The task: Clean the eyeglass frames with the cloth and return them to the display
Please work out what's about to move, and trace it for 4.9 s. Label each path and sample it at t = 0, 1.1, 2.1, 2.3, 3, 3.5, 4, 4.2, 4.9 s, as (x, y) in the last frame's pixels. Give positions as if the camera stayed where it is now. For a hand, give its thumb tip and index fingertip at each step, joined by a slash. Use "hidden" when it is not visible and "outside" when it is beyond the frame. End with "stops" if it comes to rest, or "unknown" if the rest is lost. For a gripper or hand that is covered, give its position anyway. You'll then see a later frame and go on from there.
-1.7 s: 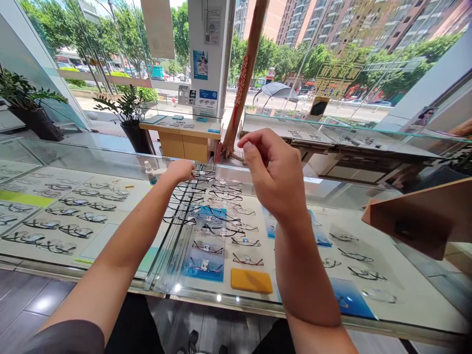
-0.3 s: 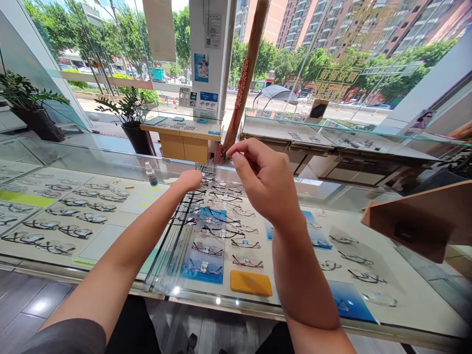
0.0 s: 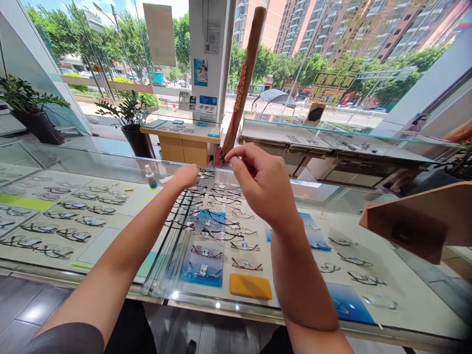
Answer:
black-framed eyeglasses: (205, 174) (233, 142) (231, 144) (232, 144) (229, 145) (230, 146) (234, 149) (236, 150) (215, 130)
beige cleaning cloth: (166, 180) (192, 167) (199, 173) (200, 174) (199, 166) (200, 169) (203, 174) (205, 174) (198, 167)
left hand: (201, 178)/(200, 177) (226, 150)/(224, 146) (237, 149)/(227, 155) (237, 149)/(228, 154) (231, 149)/(224, 153) (231, 151)/(226, 157) (240, 154)/(228, 162) (240, 153)/(228, 161) (216, 132)/(215, 140)
right hand: (234, 159)/(226, 165) (234, 150)/(235, 159) (234, 152)/(233, 159) (234, 152)/(233, 159) (246, 148)/(245, 157) (266, 137)/(290, 113) (244, 148)/(259, 112) (246, 149)/(258, 111) (260, 158)/(253, 131)

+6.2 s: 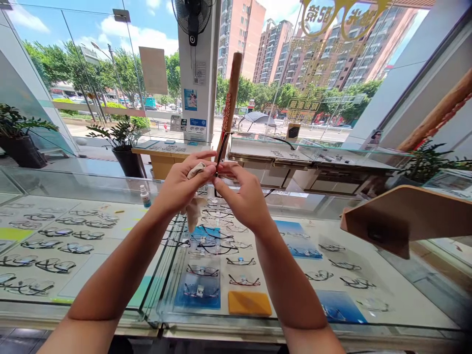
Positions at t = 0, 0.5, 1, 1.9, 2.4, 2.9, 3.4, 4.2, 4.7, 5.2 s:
black-framed eyeglasses: (220, 162) (238, 158) (239, 193) (241, 188) (225, 203) (215, 210) (217, 211) (230, 204) (226, 204) (231, 203)
beige cleaning cloth: hidden (132, 237) (124, 242) (118, 249) (109, 261) stops
small spray bottle: (145, 197) (145, 197) (145, 197) (161, 185) (187, 210) (194, 213) (195, 216) (177, 208) (201, 230) (150, 190)
right hand: (213, 180)/(211, 170) (231, 174)/(223, 172) (237, 197)/(231, 199) (237, 196)/(230, 199) (222, 205)/(217, 209) (211, 214)/(206, 222) (213, 213)/(207, 221) (225, 202)/(217, 207) (221, 202)/(214, 208) (227, 200)/(220, 206)

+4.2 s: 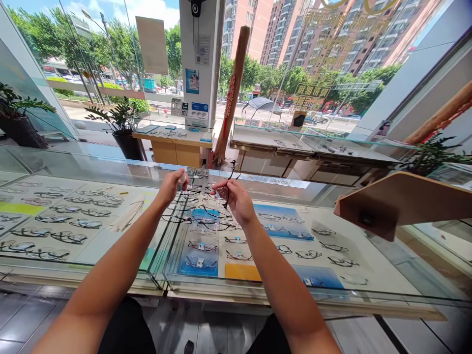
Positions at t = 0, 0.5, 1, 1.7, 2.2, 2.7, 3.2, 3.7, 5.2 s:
beige cleaning cloth: (128, 216) (128, 216) (128, 216) (119, 191) (136, 193) (175, 198) (193, 208) (200, 203) (205, 210)
small spray bottle: (182, 181) (204, 199) (154, 169) (143, 177) stops
left hand: (186, 168)/(187, 184) (213, 192)/(203, 206) (162, 173)/(159, 169) (149, 184)/(134, 174) unknown

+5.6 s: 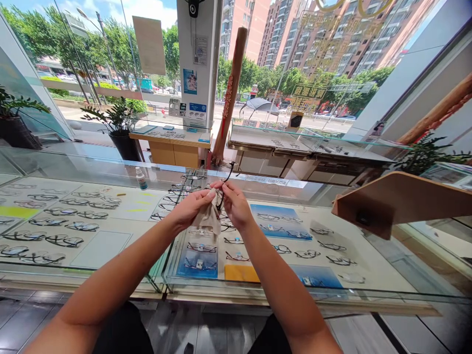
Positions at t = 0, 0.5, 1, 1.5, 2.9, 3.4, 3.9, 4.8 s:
left hand: (218, 193)/(220, 199) (219, 197)/(218, 199) (221, 204)/(221, 204) (219, 207)/(220, 206) (212, 188)/(215, 196) (221, 203)/(222, 201) stops
right hand: (222, 185)/(217, 188) (223, 185)/(218, 190) (224, 184)/(220, 189) (221, 187)/(218, 192) (220, 187)/(207, 188) (223, 183)/(220, 190) stops

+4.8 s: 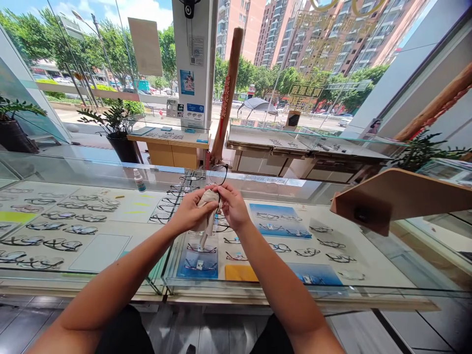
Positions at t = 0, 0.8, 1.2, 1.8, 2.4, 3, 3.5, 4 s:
black-framed eyeglasses: (221, 187) (224, 187) (215, 193) (212, 194) (211, 194) (210, 196) stops
beige cleaning cloth: (207, 212) (199, 205) (195, 206) (198, 202) (200, 202) (199, 206) (194, 209) (196, 208)
left hand: (220, 202)/(220, 196) (201, 179)/(204, 191) (198, 178)/(209, 187) (205, 187)/(204, 187) (210, 194)/(206, 188) (212, 196)/(206, 190) (207, 185)/(199, 194) (201, 184)/(201, 194)
right hand: (218, 186)/(216, 192) (219, 185)/(219, 190) (211, 193)/(211, 199) (209, 195)/(210, 201) (209, 194)/(209, 201) (208, 198)/(205, 202) (202, 204)/(202, 207) (206, 199)/(205, 204)

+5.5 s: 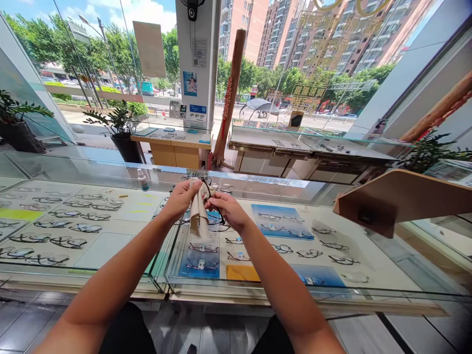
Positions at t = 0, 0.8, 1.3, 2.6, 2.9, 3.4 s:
black-framed eyeglasses: (210, 200) (208, 199) (219, 191) (215, 198) (210, 185) (209, 141)
beige cleaning cloth: (199, 209) (198, 208) (177, 191) hidden hidden hidden
left hand: (204, 182)/(203, 195) (204, 181)/(202, 193) (177, 164)/(176, 173) (214, 204)/(210, 178) (209, 192)/(195, 170) (203, 152)/(175, 126)
right hand: (207, 200)/(207, 204) (206, 201)/(205, 206) (221, 189)/(220, 194) (218, 196)/(222, 204) (243, 176)/(232, 180) (222, 162)/(239, 136)

